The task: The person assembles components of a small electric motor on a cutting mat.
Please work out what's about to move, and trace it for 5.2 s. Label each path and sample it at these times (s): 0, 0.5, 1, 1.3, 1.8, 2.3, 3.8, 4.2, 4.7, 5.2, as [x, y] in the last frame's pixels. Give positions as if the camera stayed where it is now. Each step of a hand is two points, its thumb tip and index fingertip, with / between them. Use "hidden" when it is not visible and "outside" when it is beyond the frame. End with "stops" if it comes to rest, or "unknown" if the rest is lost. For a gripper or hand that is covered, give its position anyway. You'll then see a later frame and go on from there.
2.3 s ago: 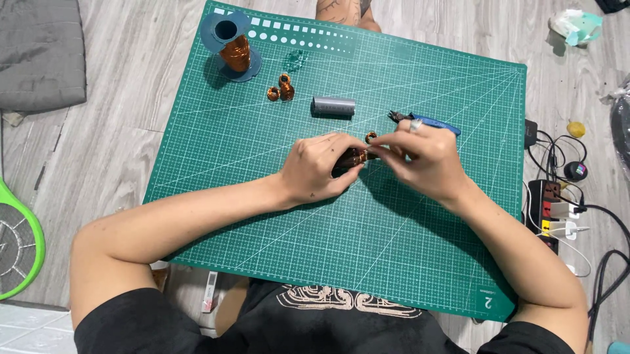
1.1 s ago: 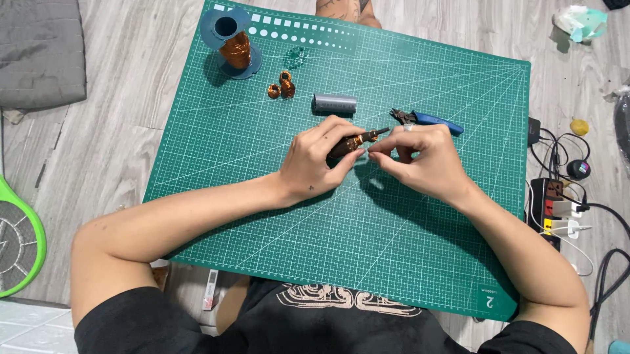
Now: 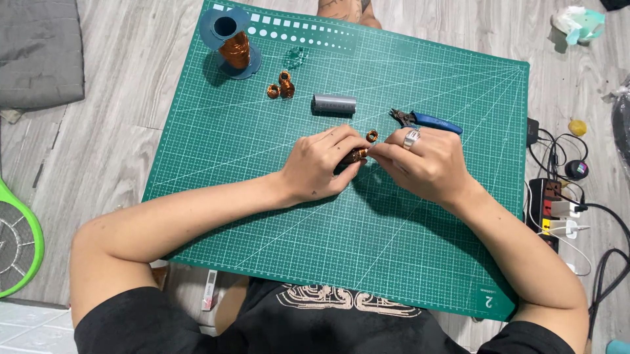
dark screwdriver wound with copper wire: [353, 156] [356, 161] [356, 162] [355, 160] [352, 164] [354, 169] [348, 145] [348, 150] [348, 152] [350, 158]
left hand: [362, 163]/[364, 145] [363, 168]/[366, 150] [361, 173]/[371, 151] [361, 169]/[367, 147] [366, 168]/[360, 158] [366, 173]/[364, 162] [360, 151]/[360, 135] [359, 154]/[360, 138] [360, 154]/[359, 143] [364, 159]/[358, 150]
right hand: [372, 156]/[376, 151] [381, 145]/[383, 137] [380, 148]/[382, 141] [376, 157]/[378, 151] [374, 154]/[379, 146] [375, 153]/[378, 149] [370, 160]/[368, 155] [369, 166]/[361, 155] [371, 160]/[367, 151] [374, 149]/[375, 141]

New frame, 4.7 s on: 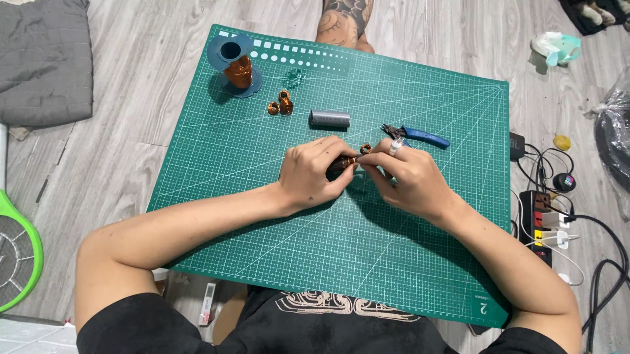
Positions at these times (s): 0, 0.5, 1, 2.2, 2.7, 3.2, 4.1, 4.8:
left hand: [354, 165]/[353, 154] [358, 170]/[353, 161] [357, 174]/[353, 164] [356, 171]/[351, 161] [356, 172]/[349, 165] [356, 174]/[350, 166] [357, 178]/[350, 168] [357, 179]/[348, 169]
right hand: [365, 171]/[360, 162] [368, 160]/[368, 153] [371, 156]/[373, 150] [366, 161]/[369, 154] [364, 162]/[367, 157] [364, 162]/[366, 163] [366, 161]/[366, 160] [363, 171]/[366, 163]

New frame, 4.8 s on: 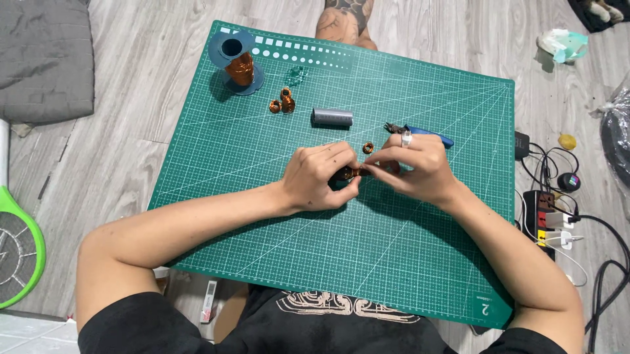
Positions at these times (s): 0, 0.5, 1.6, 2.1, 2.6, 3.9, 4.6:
dark screwdriver wound with copper wire: [346, 173] [348, 175] [348, 177] [346, 176] [345, 178] [345, 175] [343, 154]
left hand: [359, 178]/[350, 167] [359, 179]/[351, 168] [359, 183]/[357, 172] [357, 181]/[355, 168] [358, 183]/[352, 176] [357, 179]/[356, 171] [354, 160]/[355, 144]

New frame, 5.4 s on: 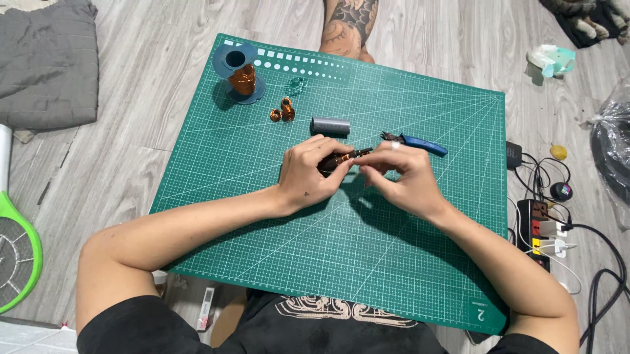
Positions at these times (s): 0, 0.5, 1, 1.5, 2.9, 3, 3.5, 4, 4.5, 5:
dark screwdriver wound with copper wire: [338, 160] [340, 170] [343, 176] [344, 178] [343, 166] [342, 163] [342, 158] [338, 144] [332, 142] [313, 125]
left hand: [350, 162]/[349, 150] [355, 172]/[352, 162] [357, 179]/[353, 168] [355, 183]/[357, 171] [355, 171]/[354, 160] [354, 169]/[354, 156] [353, 163]/[354, 150] [346, 148]/[347, 144] [339, 134]/[341, 134] [314, 109]/[317, 108]
right hand: [362, 173]/[351, 163] [367, 159]/[366, 152] [365, 162]/[366, 160] [365, 164]/[363, 164] [366, 164]/[360, 161] [365, 167]/[359, 163] [365, 167]/[360, 165] [365, 164]/[353, 157] [342, 207]/[324, 184] [383, 184]/[375, 182]

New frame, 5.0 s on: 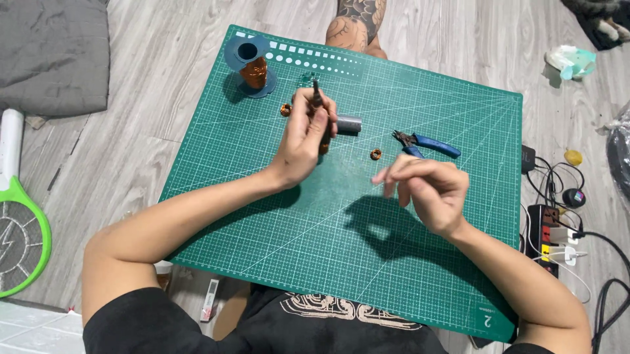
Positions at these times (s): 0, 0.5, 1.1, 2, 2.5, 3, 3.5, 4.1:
dark screwdriver wound with copper wire: [322, 123] [315, 126] [318, 116] [343, 156] [341, 156] [352, 171] [353, 175] [352, 179]
left hand: [323, 107]/[326, 106] [311, 100]/[314, 100] [327, 114]/[321, 111] [364, 167]/[358, 147] [356, 155]/[356, 152] [367, 172]/[368, 162] [370, 179]/[370, 167] [368, 183]/[365, 175]
right hand: [392, 186]/[383, 183] [358, 199]/[349, 198] [410, 141]/[414, 121] [378, 166]/[368, 158] [373, 171]/[369, 162] [393, 168]/[374, 161] [383, 169]/[373, 164] [376, 168]/[379, 161]

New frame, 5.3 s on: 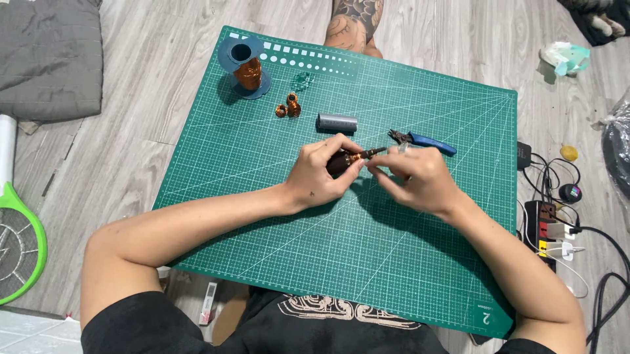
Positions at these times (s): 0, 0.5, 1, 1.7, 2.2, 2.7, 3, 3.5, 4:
dark screwdriver wound with copper wire: [345, 160] [349, 170] [349, 174] [353, 179] [352, 174] [349, 174] [349, 181] [339, 155] [339, 149]
left hand: [362, 163]/[357, 152] [363, 176]/[360, 163] [363, 179]/[361, 165] [366, 186]/[370, 164] [367, 179]/[367, 168] [361, 180]/[361, 171] [360, 186]/[359, 177] [356, 159]/[359, 153] [348, 144]/[351, 143]
right hand: [374, 172]/[372, 163] [372, 171]/[371, 166] [378, 156]/[377, 150] [378, 156]/[376, 149] [387, 159]/[385, 159] [395, 188]/[378, 183] [389, 199]/[370, 193] [364, 198]/[358, 197] [364, 193]/[358, 188]

